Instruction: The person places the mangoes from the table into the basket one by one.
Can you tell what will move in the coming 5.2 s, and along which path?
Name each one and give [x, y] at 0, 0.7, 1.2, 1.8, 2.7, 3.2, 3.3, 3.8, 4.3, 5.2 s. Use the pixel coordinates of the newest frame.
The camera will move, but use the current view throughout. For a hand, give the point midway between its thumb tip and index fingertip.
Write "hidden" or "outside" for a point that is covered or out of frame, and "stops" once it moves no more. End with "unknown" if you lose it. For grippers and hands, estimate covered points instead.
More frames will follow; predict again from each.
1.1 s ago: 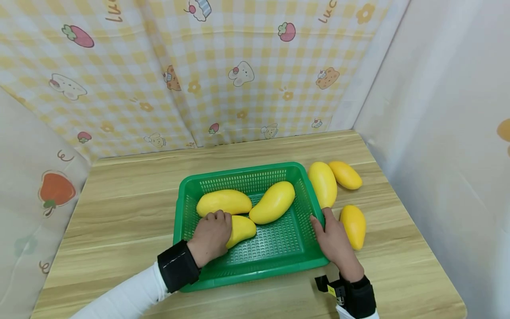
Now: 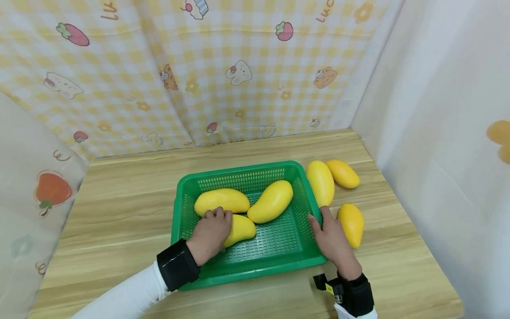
small orange-yellow mango: [351, 224] [351, 224] [351, 224] [351, 224] [351, 224] [342, 223] [342, 223] [343, 223] [341, 220] [337, 220]
left hand: [221, 235] [206, 226] [165, 219] [175, 239] [181, 236] stops
right hand: [309, 217] [311, 219] [311, 217] [311, 219] [323, 212] [351, 211] [353, 212] [358, 221] [355, 225] [342, 225]

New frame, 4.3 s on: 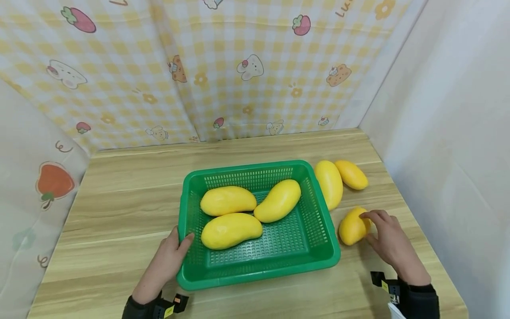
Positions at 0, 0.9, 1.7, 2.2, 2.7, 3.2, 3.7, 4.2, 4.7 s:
small orange-yellow mango: [355, 226] [349, 225] [351, 229] [356, 218] [351, 206] [329, 200] [301, 207] [283, 215] [279, 222]
right hand: [364, 229] [350, 228] [351, 232] [359, 220] [355, 207] [333, 202] [304, 208] [286, 216] [284, 221]

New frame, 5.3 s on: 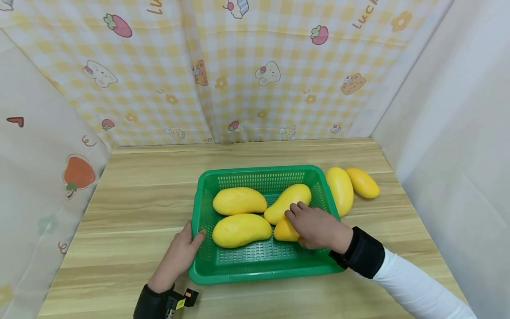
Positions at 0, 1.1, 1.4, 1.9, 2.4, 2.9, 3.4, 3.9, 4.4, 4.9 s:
right hand: [292, 232] [288, 235] [288, 237] [289, 232] [293, 234] [296, 233] [307, 219] [318, 206] [342, 180] [345, 176]

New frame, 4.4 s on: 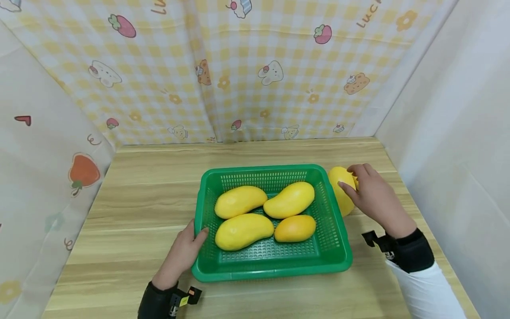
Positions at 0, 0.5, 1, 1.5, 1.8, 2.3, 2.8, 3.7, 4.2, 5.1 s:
large yellow mango: [342, 190] [342, 190] [342, 190] [339, 188] [340, 187] [338, 187] [338, 188] [346, 167] [321, 174] [271, 212]
right hand: [345, 180] [348, 176] [346, 179] [340, 185] [340, 183] [340, 192] [333, 192] [344, 165] [318, 170] [269, 211]

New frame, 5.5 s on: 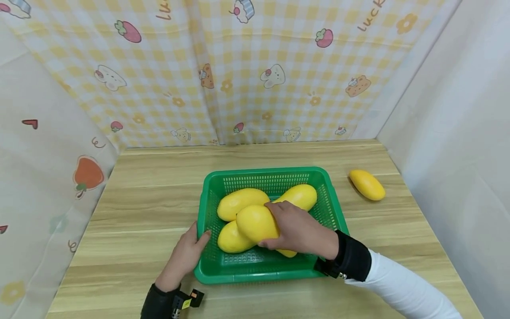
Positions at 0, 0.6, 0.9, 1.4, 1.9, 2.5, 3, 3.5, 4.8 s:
large yellow mango: [262, 227] [252, 240] [249, 245] [243, 251] [239, 252] [240, 252] [245, 252] stops
right hand: [260, 225] [249, 240] [246, 246] [238, 251] [234, 248] [232, 246] [263, 200] [318, 175] [363, 175]

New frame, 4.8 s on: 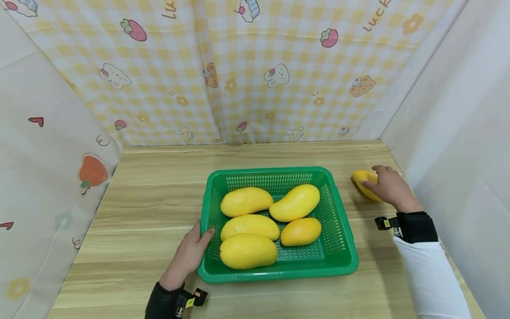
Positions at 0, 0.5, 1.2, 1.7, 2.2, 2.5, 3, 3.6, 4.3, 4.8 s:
small orange-yellow mango: [366, 183] [365, 183] [364, 184] [364, 183] [365, 173] [360, 168] [345, 172] [317, 193] [306, 224] [304, 237]
right hand: [367, 175] [369, 180] [368, 184] [366, 182] [365, 173] [359, 170] [343, 173] [316, 194] [305, 224] [302, 239]

